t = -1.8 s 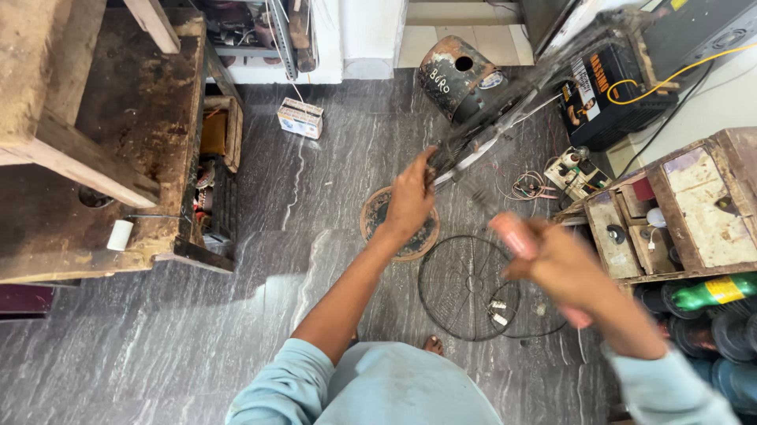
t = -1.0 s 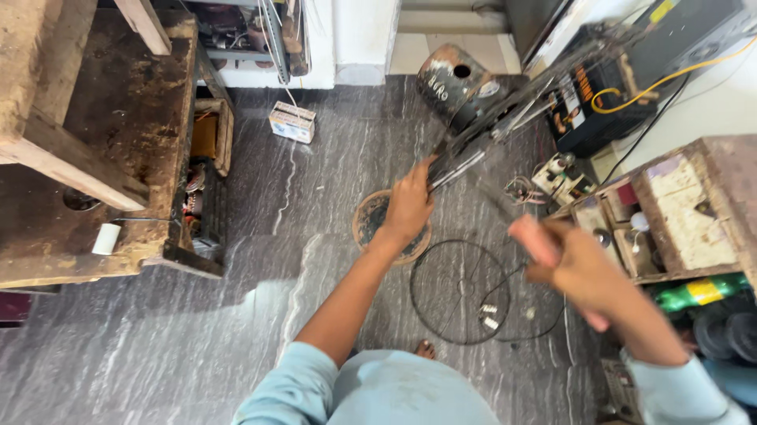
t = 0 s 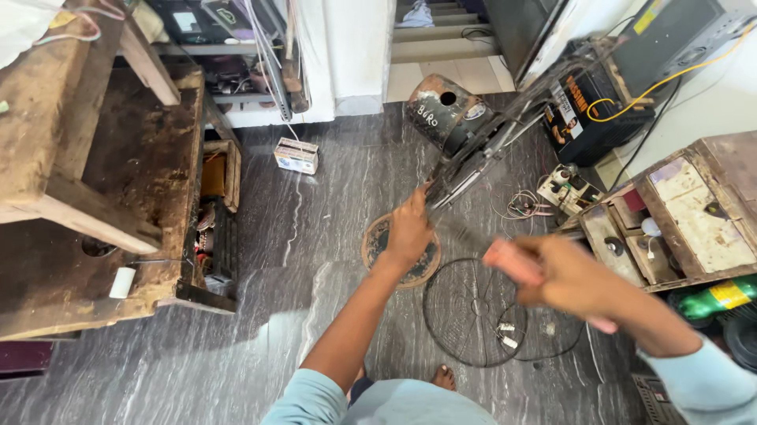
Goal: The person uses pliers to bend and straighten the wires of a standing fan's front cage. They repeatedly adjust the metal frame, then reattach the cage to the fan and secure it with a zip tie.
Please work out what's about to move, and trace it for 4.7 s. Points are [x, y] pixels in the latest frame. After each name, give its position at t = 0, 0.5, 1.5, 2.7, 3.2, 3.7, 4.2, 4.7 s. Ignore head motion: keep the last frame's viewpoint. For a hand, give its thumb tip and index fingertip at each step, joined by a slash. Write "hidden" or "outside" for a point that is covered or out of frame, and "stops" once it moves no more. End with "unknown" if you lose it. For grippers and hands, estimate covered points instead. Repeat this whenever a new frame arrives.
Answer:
pliers with orange-red handles: [505, 256] [489, 277] [541, 364] [623, 386] [583, 339] [599, 307] [530, 249] [546, 224]
round wire front fan cage: [474, 312] [474, 312] [474, 312] [605, 344] [599, 378] [608, 337] [509, 223] [521, 144]
left hand: [433, 210]/[426, 180] [428, 218]/[422, 184] [453, 355]/[455, 334] [586, 403]/[572, 395] [556, 409]/[557, 398] outside [466, 215]/[447, 163] [451, 201]/[439, 186]
right hand: [518, 300]/[501, 251] [509, 326]/[491, 284] [530, 379]/[523, 366] [572, 386]/[583, 360] [583, 368]/[568, 333] [576, 311]/[583, 289] [498, 247]/[519, 240] [505, 220]/[535, 205]

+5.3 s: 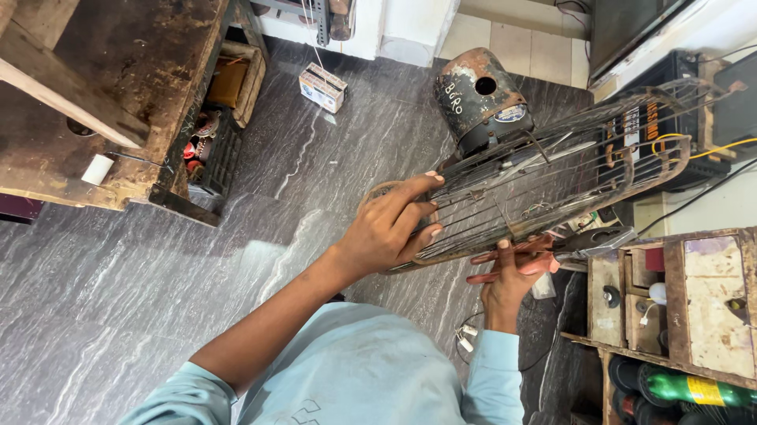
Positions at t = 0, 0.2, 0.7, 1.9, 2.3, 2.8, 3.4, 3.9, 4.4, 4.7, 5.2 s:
pliers with orange-red handles: [543, 254] [548, 251] [554, 244] [565, 255] [565, 252] [567, 250] [570, 243] [568, 238] [562, 222] stops
round wire front fan cage: [535, 198] [542, 192] [534, 189] [533, 198] [536, 190] [538, 191] [539, 186] [543, 180] [535, 180] stops
left hand: [440, 228]/[428, 208] [439, 226]/[428, 211] [383, 213]/[379, 194] [378, 238]/[378, 223] [375, 225]/[370, 218] [378, 231]/[371, 217] [379, 231]/[376, 215] [382, 231]/[377, 222] [392, 239]/[385, 223] [422, 220]/[414, 207] [439, 217]/[436, 202]
right hand: [500, 245]/[535, 237] [508, 239]/[553, 229] [516, 225]/[562, 218] [539, 236]/[555, 232] [536, 233]/[566, 228] [538, 230]/[573, 220] [546, 227]/[582, 221] [545, 221]/[577, 210] [536, 214]/[560, 201] [534, 210]/[552, 199] [537, 206]/[552, 196]

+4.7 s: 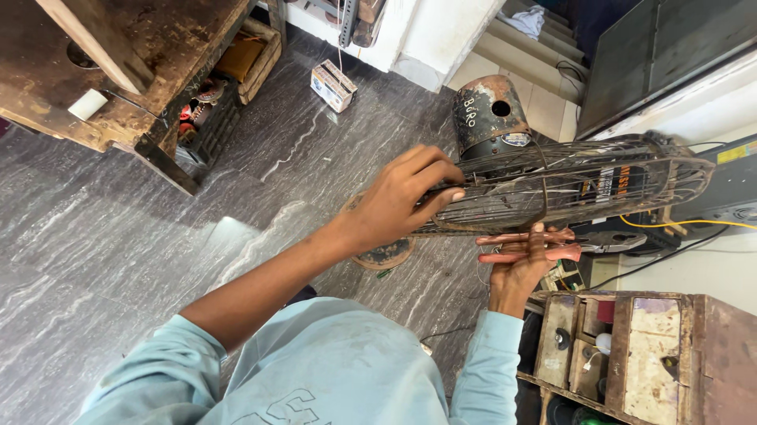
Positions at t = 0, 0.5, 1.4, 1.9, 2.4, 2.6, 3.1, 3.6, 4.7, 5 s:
pliers with orange-red handles: [559, 246] [562, 242] [556, 246] [559, 243] [555, 241] [555, 244] [555, 247] [562, 246] [538, 239] [516, 240]
left hand: [461, 195]/[455, 182] [474, 199]/[470, 186] [474, 200]/[465, 189] [468, 199]/[461, 191] [462, 197]/[457, 190] [463, 197]/[458, 190] [454, 206]/[449, 191] stops
right hand: [539, 227]/[556, 222] [543, 225]/[556, 220] [535, 229]/[560, 224] [536, 232]/[560, 226] [533, 231]/[551, 224] [533, 231]/[552, 225] [530, 234]/[559, 229] [539, 234]/[556, 228] [509, 265]/[543, 234] [491, 268]/[529, 222]

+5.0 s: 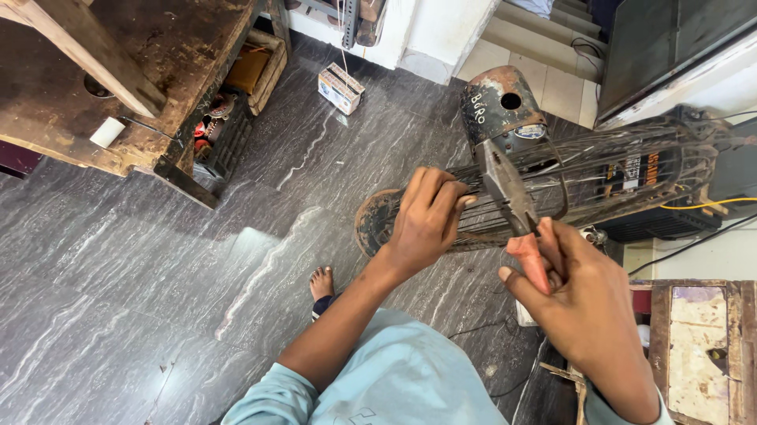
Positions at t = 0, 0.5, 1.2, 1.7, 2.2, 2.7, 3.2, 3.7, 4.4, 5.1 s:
pliers with orange-red handles: [532, 242] [584, 238] [638, 239] [598, 236] [594, 234] [591, 245] [597, 250] [597, 241] [595, 241] [610, 250]
round wire front fan cage: [565, 192] [559, 193] [569, 186] [568, 192] [564, 195] [564, 201] [569, 202] [572, 199] [569, 203] [582, 206]
left hand: [465, 199]/[463, 190] [468, 195]/[465, 187] [466, 191]/[466, 185] [464, 196]/[466, 189] [467, 198]/[463, 192] [462, 203]/[462, 195] [465, 205]/[462, 197] [468, 206]/[463, 197] [458, 198]/[462, 192] [468, 206]/[469, 163]
right hand: [507, 271]/[546, 222] [538, 247]/[575, 222] [592, 250]/[621, 225] [569, 209]/[604, 206] [569, 206]/[593, 197] [569, 217]/[596, 215] [564, 228]/[603, 222] [566, 224]/[611, 209] [570, 214]/[607, 209] [583, 221]/[628, 217]

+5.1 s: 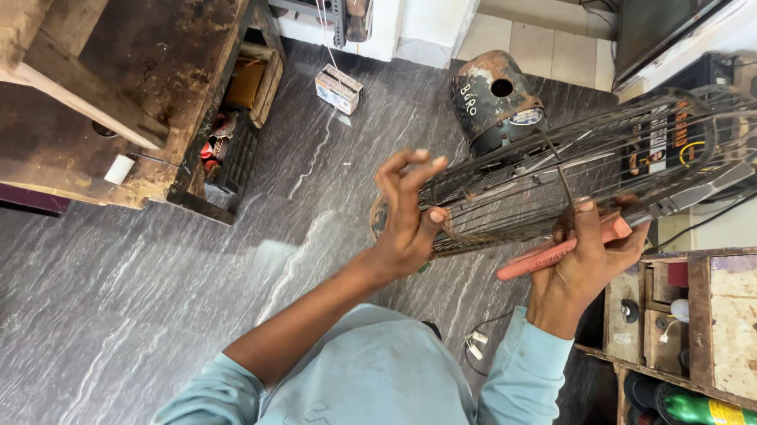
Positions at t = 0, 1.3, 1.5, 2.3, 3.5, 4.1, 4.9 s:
pliers with orange-red handles: [613, 229] [600, 230] [599, 226] [607, 234] [604, 232] [598, 236] [599, 215]
round wire front fan cage: [570, 189] [559, 188] [557, 182] [557, 192] [559, 187] [562, 189] [557, 179]
left hand: [443, 208]/[439, 162] [486, 123]/[503, 144] [422, 190]/[435, 167] [389, 215]/[393, 203] [394, 216]/[395, 205] [392, 217]/[395, 210] [387, 208]/[389, 200]
right hand: [580, 202]/[631, 190] [572, 200]/[629, 187] [570, 197]/[629, 185] [576, 204]/[649, 206] [575, 202]/[638, 198] [571, 208]/[622, 201] [571, 190]/[636, 179]

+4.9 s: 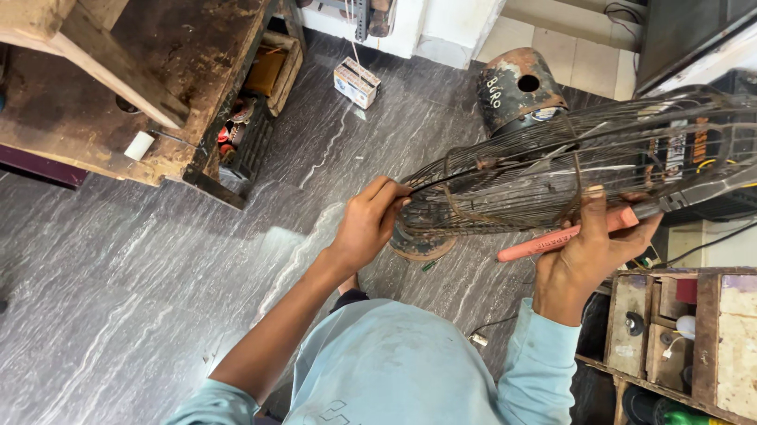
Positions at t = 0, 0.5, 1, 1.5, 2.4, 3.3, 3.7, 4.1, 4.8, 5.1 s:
pliers with orange-red handles: [620, 218] [621, 217] [618, 214] [618, 215] [610, 220] [519, 209] [512, 209] [583, 164] [686, 207] [664, 231]
round wire front fan cage: [580, 179] [582, 176] [581, 180] [579, 182] [571, 174] [574, 174] [572, 174] [550, 181] [567, 178] [566, 177]
left hand: [405, 200]/[408, 191] [403, 201]/[411, 189] [400, 203]/[413, 181] [473, 173]/[466, 157] [462, 163]/[463, 152] [455, 168]/[457, 153] [459, 165]/[456, 151] [460, 164]/[461, 152] [456, 163]/[455, 149] [449, 166]/[450, 154]
right hand: [592, 191]/[660, 184] [592, 185]/[653, 175] [592, 187]/[660, 179] [588, 187]/[665, 175] [580, 195]/[645, 183] [475, 202]/[520, 156] [486, 223]/[517, 208] [546, 175]/[600, 140] [652, 205]/[752, 178] [648, 198]/[685, 199]

